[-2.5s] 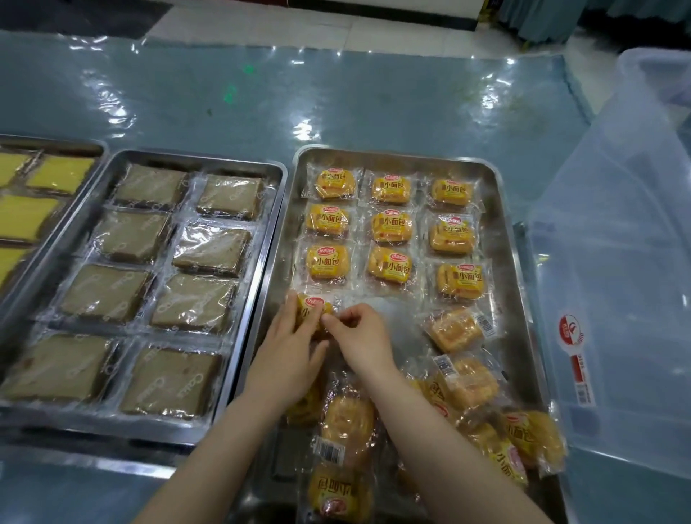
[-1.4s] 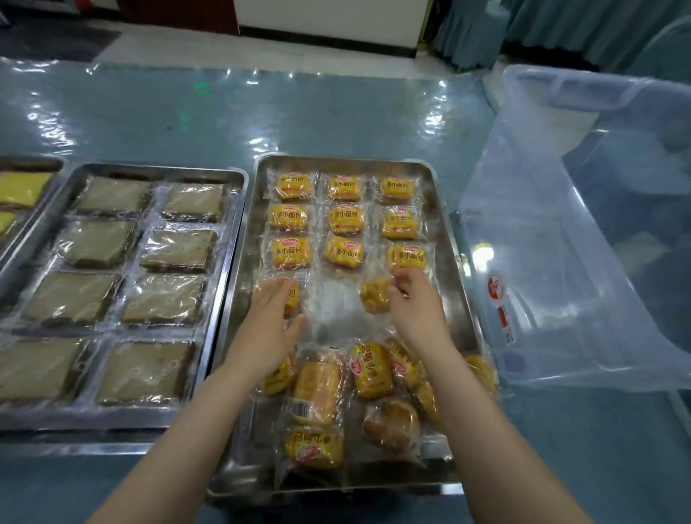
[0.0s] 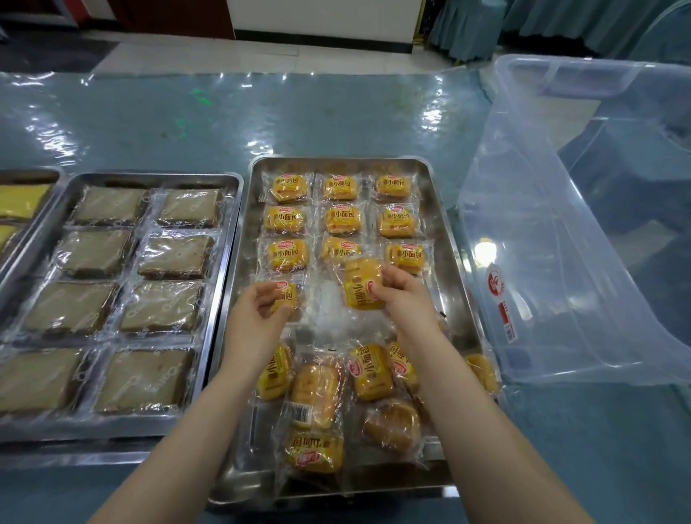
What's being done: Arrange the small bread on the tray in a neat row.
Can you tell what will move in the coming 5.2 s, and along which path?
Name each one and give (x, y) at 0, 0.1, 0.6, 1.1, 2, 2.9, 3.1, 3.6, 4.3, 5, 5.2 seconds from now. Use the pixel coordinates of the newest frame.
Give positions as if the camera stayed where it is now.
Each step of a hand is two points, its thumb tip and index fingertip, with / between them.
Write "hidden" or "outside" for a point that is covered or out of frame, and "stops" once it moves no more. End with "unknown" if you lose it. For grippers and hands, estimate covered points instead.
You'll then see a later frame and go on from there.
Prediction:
yellow wrapped small bread: (362, 284) (360, 280) (333, 295) (341, 295) stops
yellow wrapped small bread: (415, 325) (415, 325) (415, 325) (394, 318) (358, 307) (414, 295) (406, 302) stops
yellow wrapped small bread: (370, 372) (370, 372) (370, 372) (370, 372) (370, 372) (370, 372) (370, 372) (370, 372) (382, 383) (369, 349) (365, 355)
left hand: (288, 303)/(279, 282) (282, 306)/(281, 276) (301, 333)/(301, 293) (308, 317)/(310, 282) (327, 315)/(322, 315) (356, 332)/(356, 296) (359, 338)/(357, 300) (304, 346)/(309, 313) (276, 389)/(293, 342) (275, 370)/(259, 333) (268, 380)/(283, 336)
right hand: (370, 286)/(376, 262) (367, 277)/(370, 251) (343, 314)/(324, 286) (381, 314)/(387, 291) (392, 295)/(387, 283) (411, 294)/(444, 266) (413, 301)/(423, 280) (390, 321)/(388, 308) (382, 387)/(376, 338) (374, 358)/(388, 305) (371, 369)/(354, 328)

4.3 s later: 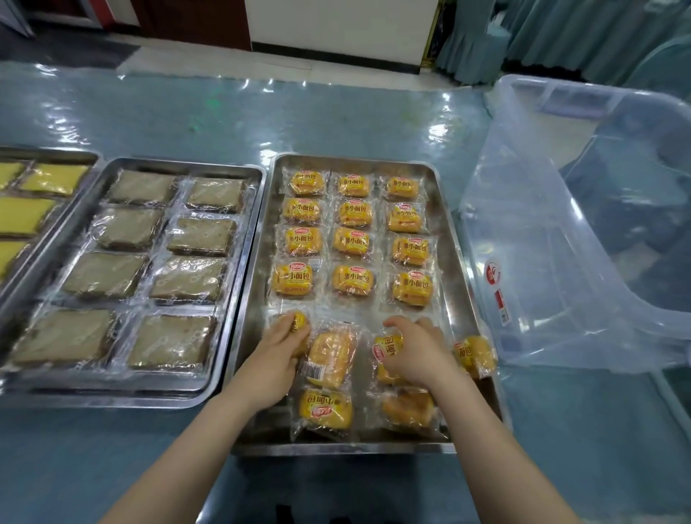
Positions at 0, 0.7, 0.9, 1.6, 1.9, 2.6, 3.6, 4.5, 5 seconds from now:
yellow wrapped small bread: (329, 358) (329, 358) (329, 358) (334, 360) (347, 344) (339, 301) (281, 351) (303, 363) (308, 356)
yellow wrapped small bread: (390, 350) (382, 317) (377, 323) hidden hidden hidden (411, 300) (411, 300) (405, 311)
yellow wrapped small bread: hidden hidden hidden hidden hidden (341, 350) (339, 354) (360, 332) (358, 333)
left hand: (291, 357)/(308, 316) (292, 338)/(279, 305) (284, 348)/(300, 309) (275, 356)/(302, 307) (284, 346)/(301, 300) (317, 318)/(324, 313) (263, 344)/(289, 330) (321, 382)/(321, 330) (337, 360)/(326, 306)
right hand: (388, 359)/(384, 317) (382, 332)/(397, 285) (379, 343)/(364, 307) (338, 342)/(352, 323) (357, 328)/(366, 321) (380, 315)/(370, 308) (339, 361)/(326, 327) (351, 328)/(379, 306) (390, 322)/(395, 294)

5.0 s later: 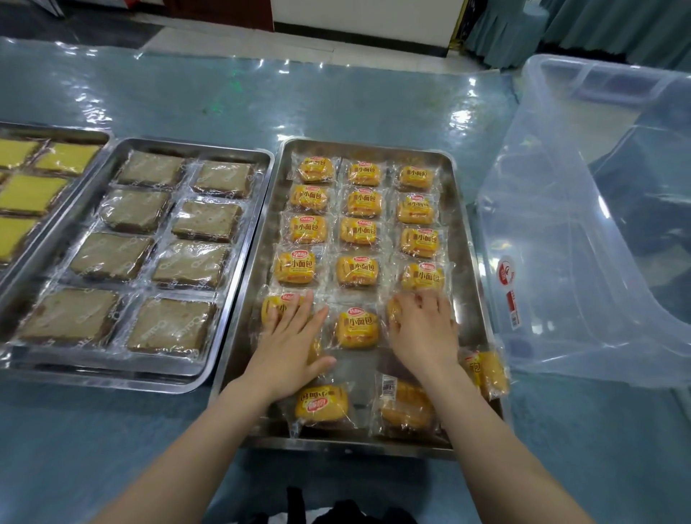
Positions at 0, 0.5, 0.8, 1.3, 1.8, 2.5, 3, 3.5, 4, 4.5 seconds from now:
yellow wrapped small bread: (307, 348) (300, 356) (295, 357) (296, 349) stops
yellow wrapped small bread: (322, 403) (322, 403) (319, 405) (313, 396) (241, 371) (249, 418) (267, 410) (262, 422) (270, 424) (270, 424)
yellow wrapped small bread: (404, 310) (421, 315) (414, 314) stops
yellow wrapped small bread: (357, 328) (356, 328) (355, 330) (355, 330) (355, 330) (355, 330) (355, 330) (352, 323) (352, 313) (355, 312)
left hand: (335, 355)/(326, 298) (302, 341)/(308, 304) (267, 358)/(279, 321) (228, 381)/(245, 349) (258, 381)/(252, 325) (258, 383)/(253, 354) (301, 408)/(305, 353) (304, 377)/(297, 331) (333, 347)/(317, 291) (336, 340)/(322, 285)
right hand: (392, 319)/(399, 290) (367, 332)/(367, 306) (322, 394)/(325, 386) (327, 394)/(325, 369) (256, 388)/(273, 373) (298, 383)/(313, 363) (300, 382)/(306, 368) (353, 327)/(353, 303) (358, 324)/(350, 296) (369, 324)/(364, 294)

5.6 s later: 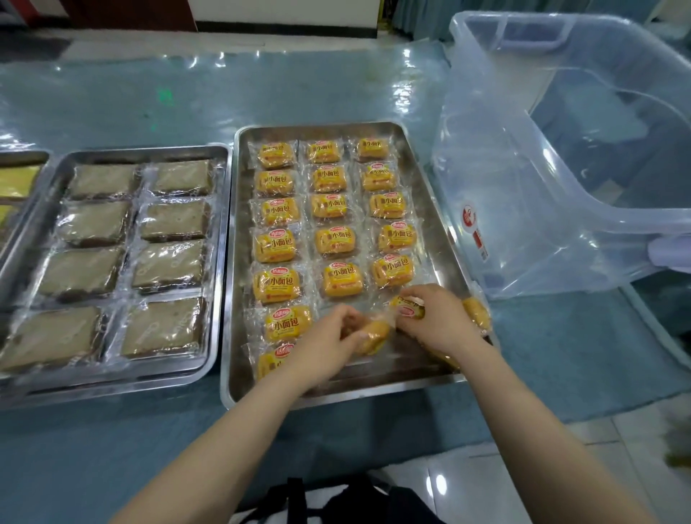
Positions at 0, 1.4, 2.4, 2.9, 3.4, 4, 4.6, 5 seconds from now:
yellow wrapped small bread: (409, 308) hidden (408, 299) (369, 346) (371, 360) (364, 323) (365, 346) (357, 354)
yellow wrapped small bread: (373, 335) (352, 319) (361, 311) stops
left hand: (367, 330)/(366, 316) (324, 337)/(286, 284) (313, 335)/(293, 293) (326, 345)/(307, 296) (320, 353)/(305, 308) (365, 361)/(354, 307) (326, 338)/(330, 307) (321, 355)/(305, 307)
right hand: (397, 316)/(399, 286) (354, 314)/(346, 296) (400, 291)/(401, 271) (364, 362)/(346, 328) (365, 360)/(350, 336) (359, 313)/(362, 283) (378, 318)/(388, 328) (352, 341)/(363, 302)

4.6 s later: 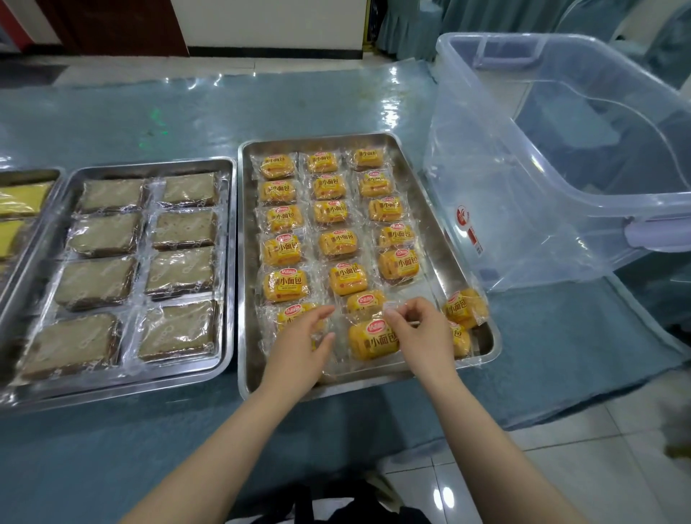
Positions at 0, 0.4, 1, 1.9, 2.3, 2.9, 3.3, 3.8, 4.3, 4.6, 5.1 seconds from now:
yellow wrapped small bread: (374, 337) (365, 347) (361, 350) (374, 350) stops
yellow wrapped small bread: (465, 308) (465, 308) (465, 308) (465, 308) (465, 308) (459, 308) (451, 289) (417, 311) (419, 312) (420, 308) (414, 302)
left hand: (336, 330)/(339, 300) (331, 349)/(313, 304) (323, 342)/(314, 306) (364, 298)/(353, 264) (371, 301)/(361, 267) (390, 304)/(381, 265) (406, 306)/(390, 264) (404, 288)/(389, 298) (402, 291)/(394, 298) (401, 296)/(391, 301) (401, 342)/(379, 278)
right hand: (385, 309)/(394, 318) (360, 335)/(368, 297) (349, 323)/(355, 285) (394, 275)/(385, 249) (388, 276)/(379, 243) (457, 312)/(474, 274) (457, 296)/(480, 277) (447, 306)/(446, 294) (452, 300)/(444, 291) (455, 290)/(452, 281) (436, 278)/(458, 261)

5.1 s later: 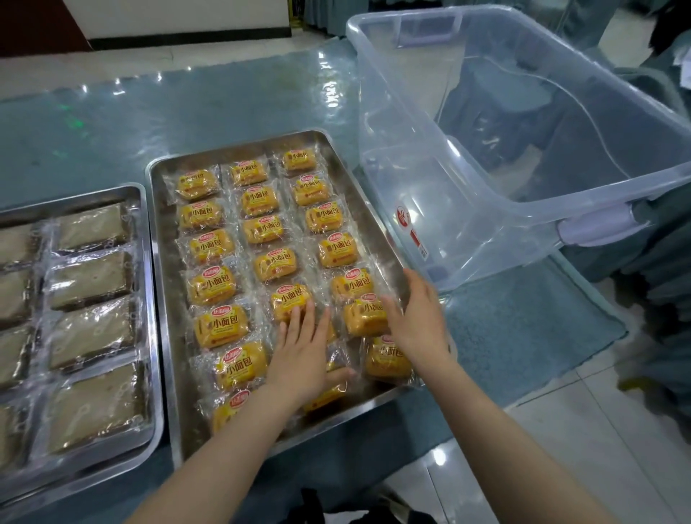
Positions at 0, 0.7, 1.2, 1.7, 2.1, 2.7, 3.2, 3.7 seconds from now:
left hand: (356, 367)/(323, 301) (354, 366)/(325, 301) (346, 366)/(329, 312) (351, 379)/(347, 327) (342, 365)/(318, 310) (357, 365)/(315, 310) (351, 370)/(331, 311) (328, 321)/(300, 275)
right hand: (382, 293)/(404, 269) (379, 371)/(393, 331) (379, 368)/(382, 314) (357, 370)/(357, 314) (365, 362)/(370, 295) (366, 374)/(364, 296) (352, 351)/(348, 301) (334, 302)/(327, 269)

